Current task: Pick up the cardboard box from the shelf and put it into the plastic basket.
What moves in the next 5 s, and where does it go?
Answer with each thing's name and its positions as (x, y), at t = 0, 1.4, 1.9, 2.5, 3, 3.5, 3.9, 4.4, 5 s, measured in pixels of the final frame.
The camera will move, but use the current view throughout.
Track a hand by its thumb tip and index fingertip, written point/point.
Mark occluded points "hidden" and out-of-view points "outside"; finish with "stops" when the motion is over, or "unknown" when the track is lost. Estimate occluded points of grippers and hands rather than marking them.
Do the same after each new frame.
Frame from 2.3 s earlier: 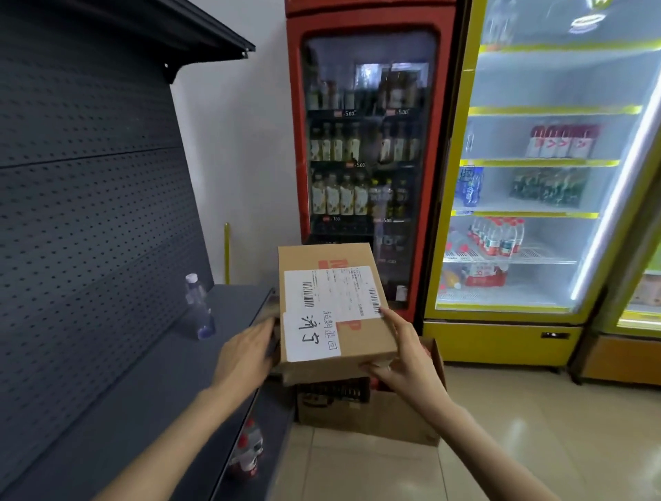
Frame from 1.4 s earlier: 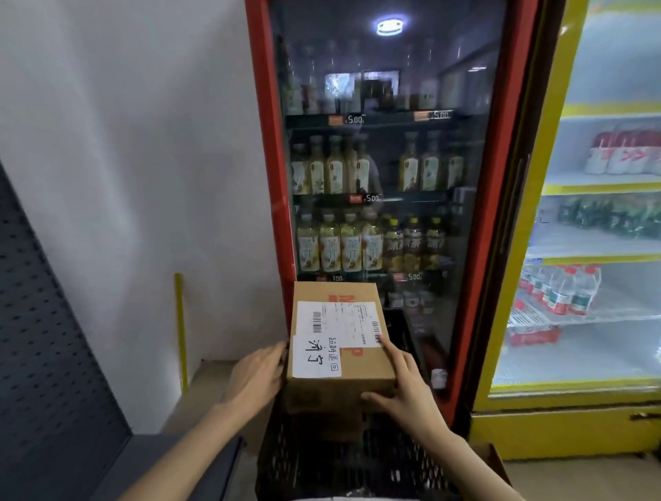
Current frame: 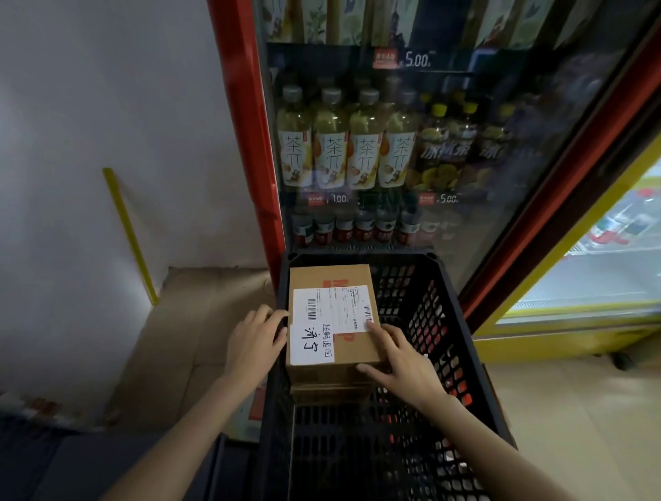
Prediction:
cardboard box with red print and white labels: (333, 322) (350, 380) stops

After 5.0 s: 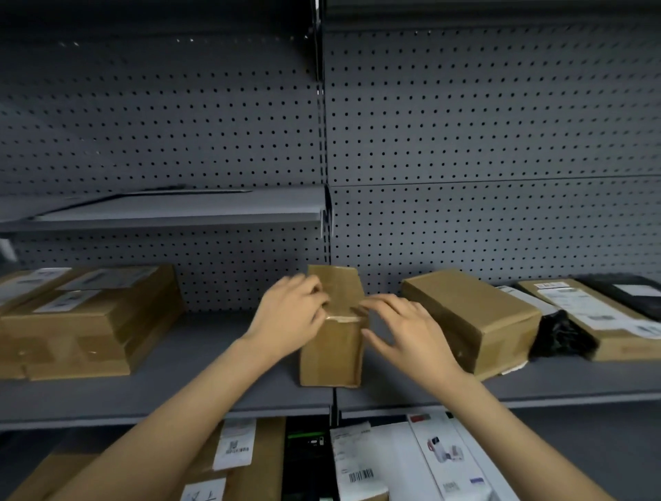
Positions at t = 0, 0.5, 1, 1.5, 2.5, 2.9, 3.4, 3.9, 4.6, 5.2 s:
small cardboard box with shipping label: (335, 326) (292, 324) (283, 335) (285, 327) (335, 323) (474, 303) outside outside outside outside
left hand: (316, 306)/(322, 300) (251, 327)/(248, 325) (235, 332)/(237, 335) (245, 357)/(233, 349) (282, 331)/(287, 326) (411, 333)/(405, 317) outside outside outside outside
right hand: (364, 330)/(362, 303) (336, 364)/(344, 342) (320, 343)/(332, 317) (324, 364)/(333, 337) (360, 340)/(367, 304) (523, 348)/(527, 304) outside unknown

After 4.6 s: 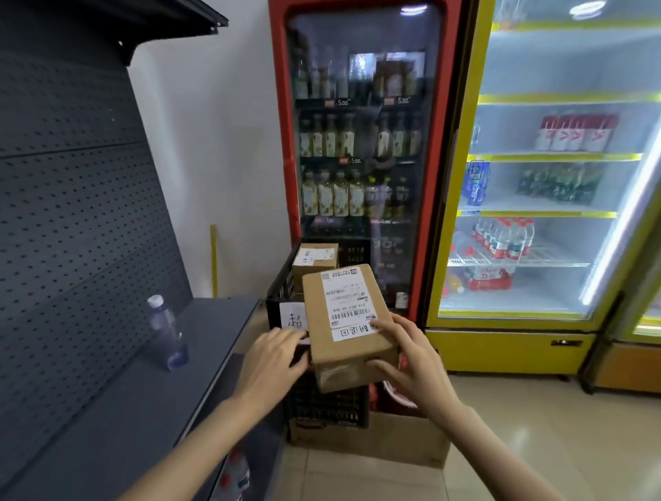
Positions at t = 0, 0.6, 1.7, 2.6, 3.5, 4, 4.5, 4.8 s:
small cardboard box with shipping label: (348, 325) (352, 234) (352, 238) (349, 267) (351, 278) (348, 277) (350, 301) (352, 289)
left hand: (307, 355)/(304, 341) (326, 255)/(325, 245) (334, 255)/(337, 245) (328, 257)/(329, 253) (330, 261)/(331, 257) stops
right hand: (368, 363)/(373, 320) (362, 257)/(365, 235) (362, 251)/(364, 242) (345, 279)/(346, 268) (345, 291)/(345, 283) (342, 281)/(344, 271) (343, 319)/(342, 302) (348, 309)/(344, 290)

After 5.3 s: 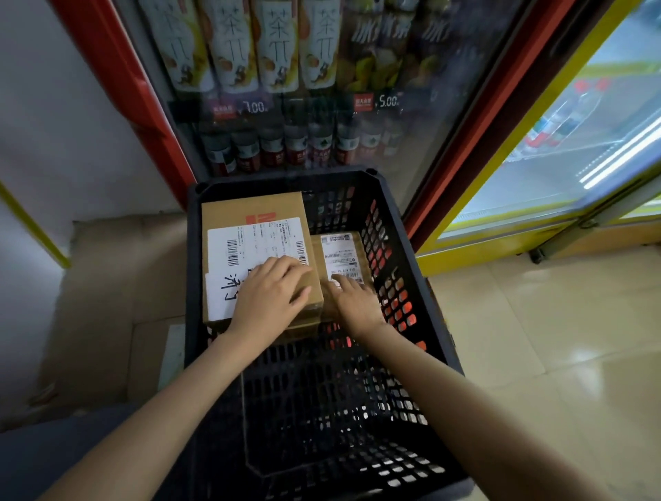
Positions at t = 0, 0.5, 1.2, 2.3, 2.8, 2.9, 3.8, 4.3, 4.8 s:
small cardboard box with shipping label: (341, 269) (363, 305) (363, 305) hidden hidden hidden hidden hidden hidden
left hand: (306, 289)/(305, 269) (267, 294)/(258, 263) unknown
right hand: (338, 304)/(326, 274) (324, 273)/(310, 245) unknown

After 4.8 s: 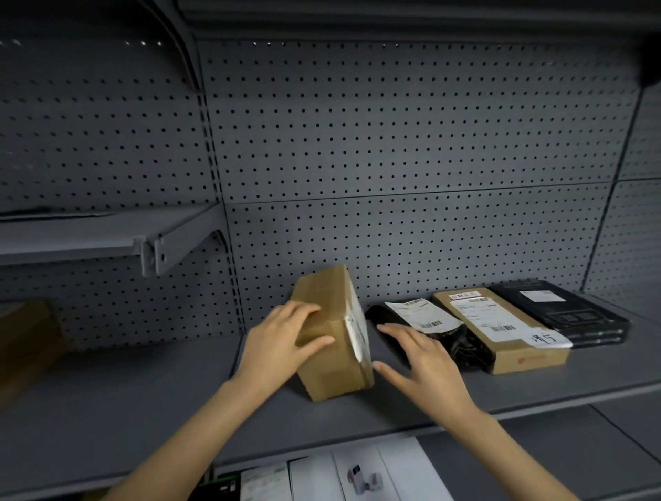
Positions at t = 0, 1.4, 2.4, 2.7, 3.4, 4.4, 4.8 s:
cardboard box with shipping label and handwritten note: (333, 333) (305, 341) (316, 350) (335, 332) (634, 330) outside outside
left hand: (335, 337)/(320, 305) (284, 356)/(267, 328) (269, 353)/(279, 339) (285, 334)/(294, 319) (519, 341)/(522, 309) outside outside
right hand: (375, 362)/(379, 325) (339, 349)/(347, 323) (335, 380)/(347, 322) (355, 362)/(371, 307) (651, 385)/outside outside outside

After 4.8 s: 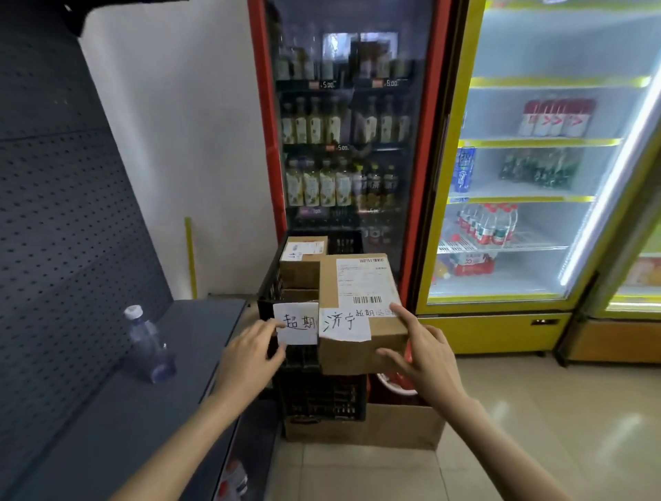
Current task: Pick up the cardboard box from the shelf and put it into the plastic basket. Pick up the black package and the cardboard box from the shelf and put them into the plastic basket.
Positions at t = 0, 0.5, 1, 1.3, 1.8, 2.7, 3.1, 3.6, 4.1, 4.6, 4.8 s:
cardboard box with shipping label and handwritten note: (359, 313) (348, 236) (341, 229) (341, 236) (342, 247) (341, 252) (344, 252) (344, 252) hidden hidden hidden
left hand: (283, 346)/(284, 329) (317, 261)/(316, 251) (321, 243)/(321, 236) (323, 247)/(324, 240) (324, 252)/(325, 248) (323, 252)/(323, 249) (298, 237)/(298, 235) (250, 241)/(248, 234) (176, 288)/(164, 291) unknown
right hand: (375, 349)/(394, 301) (358, 257)/(368, 235) (348, 242)/(357, 230) (347, 248)/(355, 238) (350, 273)/(352, 254) (339, 276)/(339, 263) (324, 232)/(322, 225) (285, 223)/(277, 217) (203, 253)/(187, 255) outside unknown

